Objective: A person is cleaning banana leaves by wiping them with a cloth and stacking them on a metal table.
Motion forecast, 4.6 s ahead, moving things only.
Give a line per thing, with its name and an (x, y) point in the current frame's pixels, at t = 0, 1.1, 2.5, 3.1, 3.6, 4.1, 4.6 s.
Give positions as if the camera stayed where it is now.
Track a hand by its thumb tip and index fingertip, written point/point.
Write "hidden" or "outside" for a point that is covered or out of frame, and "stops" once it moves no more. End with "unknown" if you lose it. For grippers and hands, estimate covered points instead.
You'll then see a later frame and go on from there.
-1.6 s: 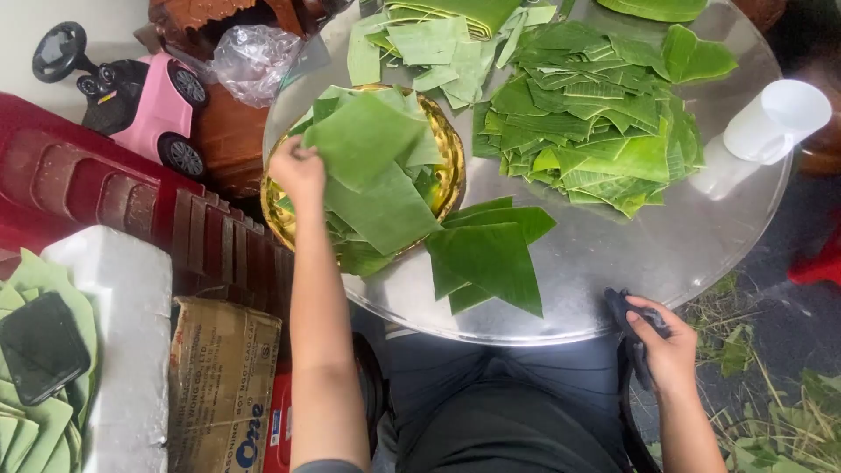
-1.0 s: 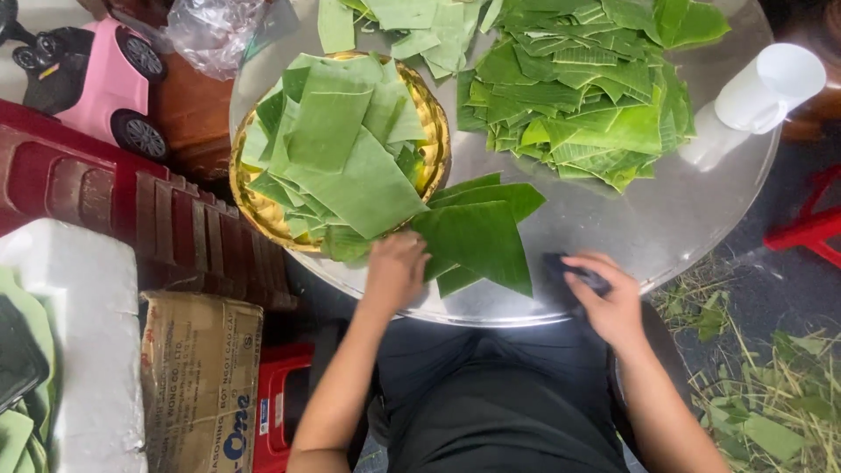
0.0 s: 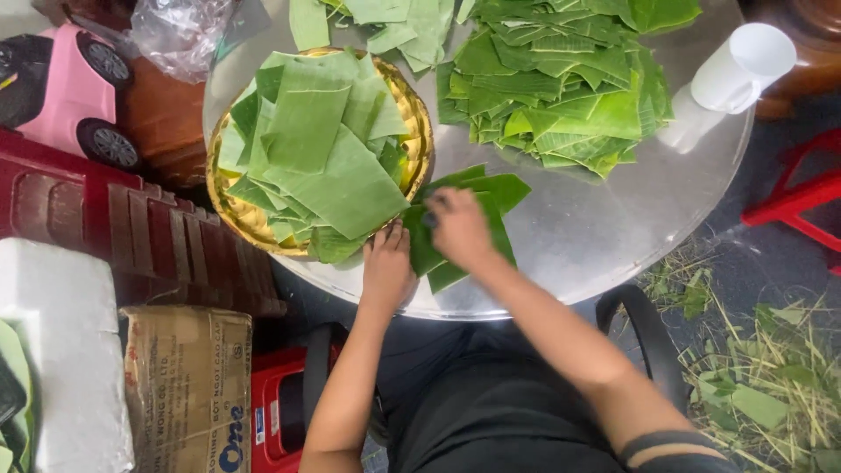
dark blue-grey cloth: (431, 217) (646, 282) (449, 254) (484, 264) (508, 219) (487, 216) (549, 216)
wide tapered banana leaf piece: (484, 234) (486, 250) (520, 253) (506, 255) (489, 257) stops
left hand: (403, 259)/(405, 231) (471, 216)/(477, 210) (438, 267)/(427, 240) (450, 270)/(426, 241) stops
right hand: (439, 226)/(429, 205) (645, 278)/(647, 260) (454, 264)/(438, 251) (476, 274)/(460, 261) (515, 231)/(508, 206) (492, 237)/(483, 211) (549, 241)/(544, 214)

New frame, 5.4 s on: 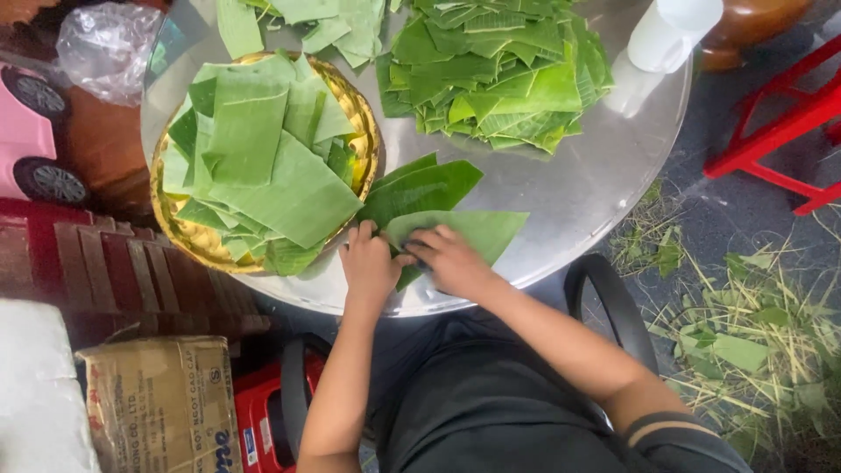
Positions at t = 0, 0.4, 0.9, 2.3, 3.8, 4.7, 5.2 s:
dark blue-grey cloth: (415, 250) (557, 216) (622, 259) (368, 239) (341, 269) (335, 266) (424, 197)
wide tapered banana leaf piece: (470, 236) (460, 244) (448, 227) (254, 165) stops
long banana leaf piece: (426, 192) (426, 192) (426, 192) (426, 192) (420, 229) (416, 230) (397, 252)
left hand: (410, 264)/(386, 245) (409, 244)/(390, 216) (401, 217)/(407, 210) (378, 281)/(377, 277) (339, 285)/(335, 273) stops
right hand: (433, 264)/(410, 248) (562, 230)/(547, 203) (621, 253)/(623, 237) (385, 248)/(358, 239) (354, 286)/(338, 269) (352, 283)/(334, 269) (432, 209)/(416, 189)

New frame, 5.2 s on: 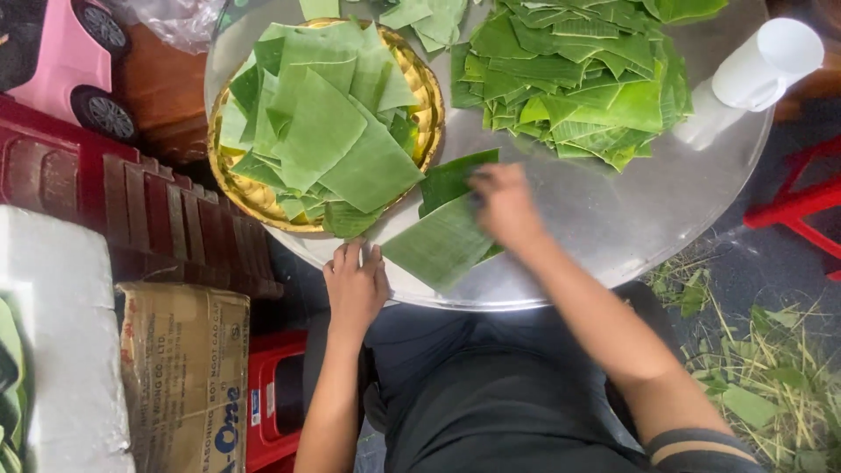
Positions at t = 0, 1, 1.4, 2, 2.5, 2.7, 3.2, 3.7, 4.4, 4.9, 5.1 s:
dark blue-grey cloth: (478, 193) (429, 235) (418, 244) (438, 256) (415, 252) (447, 230) (407, 248) (576, 205) (676, 220) (504, 230) (508, 232)
long banana leaf piece: (443, 243) (463, 228) (464, 227) (459, 227) (469, 229) (451, 238) (470, 231) (457, 235) (473, 200) (431, 234) (460, 216)
left hand: (377, 265)/(377, 250) (379, 271)/(378, 254) (379, 269)/(379, 254) (413, 277)/(377, 251) (427, 290)/(379, 252) (424, 287)/(376, 251) (428, 290)/(381, 258) (402, 255)/(383, 244) (438, 242)/(436, 239) (386, 288)/(390, 283) (440, 283)/(447, 275)
right hand: (484, 207)/(472, 184) (440, 250)/(428, 236) (416, 244)/(406, 228) (456, 277)/(432, 266) (430, 272)/(410, 254) (448, 248)/(441, 241) (425, 265)/(398, 247) (567, 200)/(568, 185) (676, 200)/(685, 188) (492, 219)/(489, 209) (495, 223)/(490, 213)

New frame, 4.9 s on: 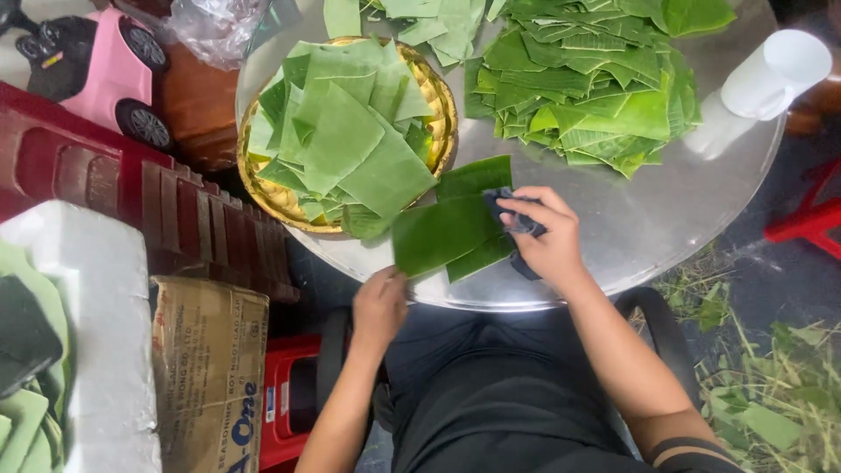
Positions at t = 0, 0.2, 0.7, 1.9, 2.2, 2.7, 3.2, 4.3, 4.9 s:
dark blue-grey cloth: (514, 223) (518, 225) (456, 221) (441, 235) (491, 151) (455, 184) (527, 186) (538, 189) (604, 178)
long banana leaf piece: (444, 233) (474, 216) (465, 245) (357, 122) stops
small square banana leaf piece: (473, 179) (473, 179) (473, 179) (473, 179) (473, 179) (473, 179) (511, 219) (549, 218) (606, 210)
left hand: (400, 281)/(404, 277) (452, 278)/(459, 271) (418, 293)/(429, 296) (460, 264)/(443, 252) (454, 262)/(443, 245) (446, 259)/(445, 246) (442, 256)/(444, 250) (521, 259)/(526, 250) (516, 224)/(524, 211)
right hand: (503, 213)/(500, 203) (506, 217)/(501, 207) (472, 237)/(452, 220) (462, 242)/(435, 235) (502, 166)/(487, 149) (470, 193)/(446, 180) (534, 203)/(520, 181) (546, 204)/(535, 187) (584, 169)/(584, 156)

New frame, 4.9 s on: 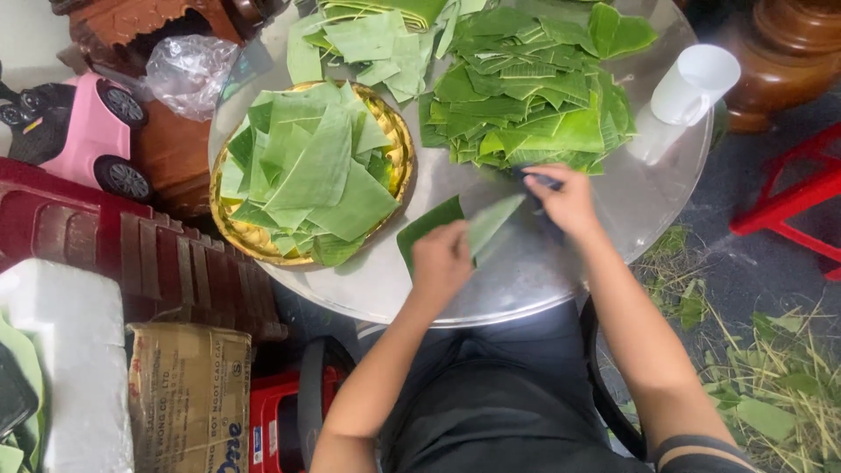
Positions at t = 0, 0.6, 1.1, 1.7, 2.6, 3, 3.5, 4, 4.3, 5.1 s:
dark blue-grey cloth: (541, 191) (436, 244) (437, 245) (447, 260) (436, 255) (454, 209) (458, 212) (465, 212) (440, 263) (467, 206)
small square banana leaf piece: (490, 223) (476, 238) (470, 234) (470, 238) (469, 237) (452, 256) (454, 253) (458, 254) (470, 235) (461, 252)
left hand: (466, 241)/(472, 229) (453, 295)/(423, 238) (463, 293)/(415, 232) (457, 297)/(430, 228) (450, 301)/(417, 224) (454, 303)/(428, 225) (451, 303)/(414, 231) stops
right hand: (523, 184)/(520, 172) (440, 258)/(431, 241) (441, 256)/(433, 250) (445, 263)/(442, 255) (436, 263)/(427, 244) (462, 228)/(450, 212) (464, 227)/(452, 210) (473, 226)/(463, 205) (451, 290)/(436, 265) (476, 221)/(467, 201)

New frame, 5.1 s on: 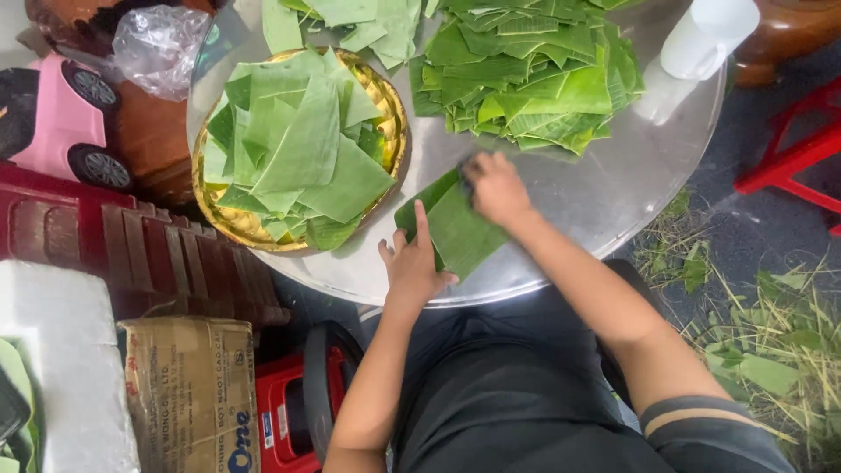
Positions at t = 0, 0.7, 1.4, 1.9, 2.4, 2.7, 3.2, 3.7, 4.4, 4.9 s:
dark blue-grey cloth: (468, 179) (456, 193) (538, 276) (549, 276) (550, 275) (501, 250) (418, 206) (442, 198) (581, 216) (496, 252)
small square banana leaf piece: (467, 230) (463, 233) (472, 225) (479, 226) (417, 194) (307, 158) stops
dark square banana leaf piece: (420, 210) (420, 210) (420, 210) (420, 210) (420, 210) (420, 210) (384, 239) (383, 232) (342, 200) (405, 266)
left hand: (455, 283)/(415, 206) (454, 282)/(412, 207) (445, 242)/(424, 193) (440, 221)/(439, 217) (371, 197)/(380, 181) (327, 207)/(333, 207) (428, 281)/(385, 221) (428, 283)/(394, 226) (400, 217)/(408, 224) (420, 304)/(417, 295)
right hand: (478, 194)/(467, 174) (468, 205)/(457, 190) (530, 283)/(518, 276) (540, 279)/(532, 269) (540, 277)/(533, 268) (496, 254)/(486, 243) (435, 218)/(416, 204) (454, 211)/(438, 197) (575, 208)/(576, 195) (488, 255)/(484, 243)

